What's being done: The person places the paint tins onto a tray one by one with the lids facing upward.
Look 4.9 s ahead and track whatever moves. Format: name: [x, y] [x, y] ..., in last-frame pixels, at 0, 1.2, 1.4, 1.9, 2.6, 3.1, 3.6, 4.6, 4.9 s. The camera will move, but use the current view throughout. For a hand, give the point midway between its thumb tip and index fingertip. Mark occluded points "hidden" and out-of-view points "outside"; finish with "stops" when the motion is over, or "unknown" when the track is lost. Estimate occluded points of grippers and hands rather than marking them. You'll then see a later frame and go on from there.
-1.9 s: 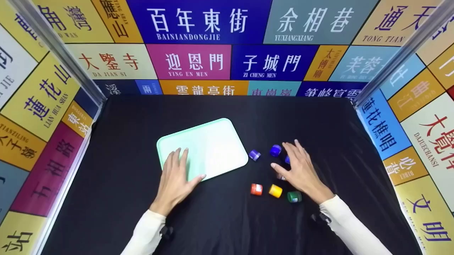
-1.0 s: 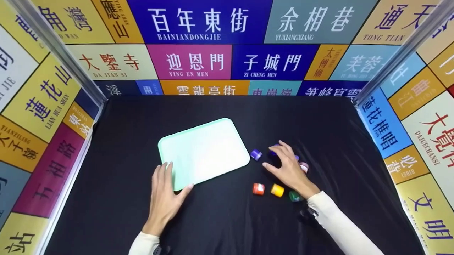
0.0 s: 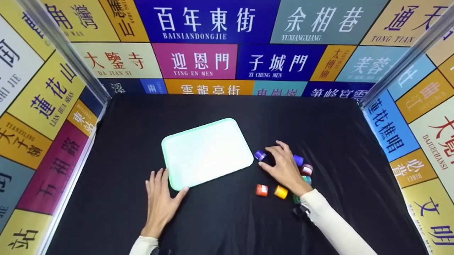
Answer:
purple paint tin: [260, 155] [261, 155] [262, 154] [259, 153] [241, 155] [226, 155] [209, 149] [199, 142] [198, 143]
right hand: [267, 153] [267, 154] [268, 153] [262, 149] [245, 152] [229, 152] [213, 145] [203, 138] [202, 139]

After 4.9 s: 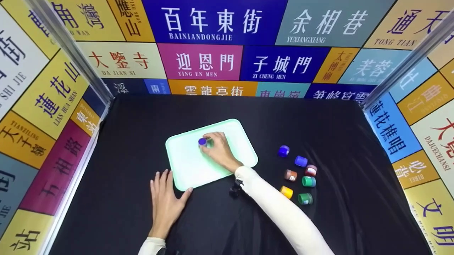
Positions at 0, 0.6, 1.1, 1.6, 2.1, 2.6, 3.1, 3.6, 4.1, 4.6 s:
right hand: [206, 139] [218, 138] [237, 136] [256, 140] [272, 142] [281, 144] [286, 148] [289, 148] stops

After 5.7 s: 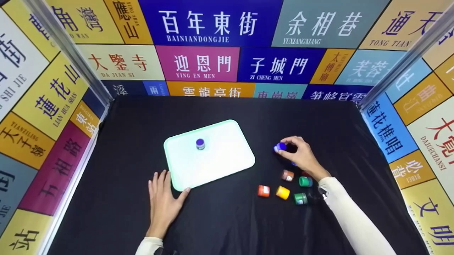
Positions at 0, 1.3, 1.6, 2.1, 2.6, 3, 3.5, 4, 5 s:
dark blue paint tin: [279, 147] [264, 147] [258, 147] [250, 147] [242, 145] [235, 144] [223, 142] [213, 140] [213, 140]
right hand: [283, 144] [266, 144] [260, 145] [252, 144] [245, 141] [237, 141] [226, 139] [216, 137] [240, 133]

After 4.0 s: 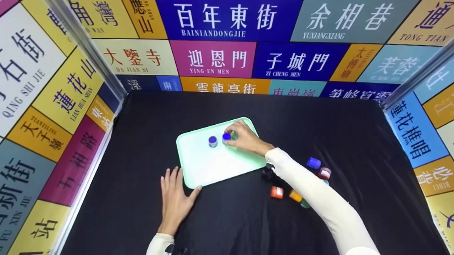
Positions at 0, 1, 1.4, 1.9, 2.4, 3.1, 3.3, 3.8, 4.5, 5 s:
right hand: [229, 135] [254, 131] [271, 134] [287, 140] [303, 151] [308, 172] [309, 177] [307, 186] [306, 194] [308, 198]

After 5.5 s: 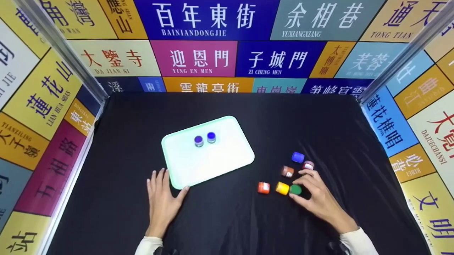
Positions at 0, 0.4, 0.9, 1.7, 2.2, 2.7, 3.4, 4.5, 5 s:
dark green paint tin: [295, 190] [296, 185] [294, 178] [284, 171] [279, 166] [272, 160] [259, 150] [237, 143] [230, 139]
right hand: [296, 187] [296, 181] [294, 175] [285, 167] [280, 162] [274, 156] [261, 146] [238, 139] [231, 137]

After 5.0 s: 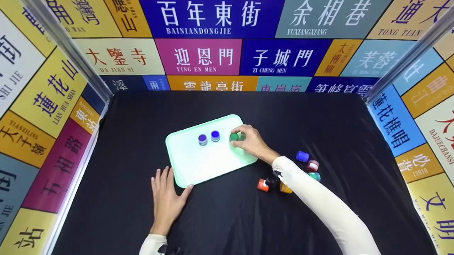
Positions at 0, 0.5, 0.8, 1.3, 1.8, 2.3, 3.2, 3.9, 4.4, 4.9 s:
dark green paint tin: [234, 138] [232, 136] [228, 134] [223, 135] [228, 134] stops
right hand: [235, 135] [234, 133] [229, 131] [225, 132] [229, 131] [233, 132] [254, 144] [262, 160] [266, 169] [267, 176]

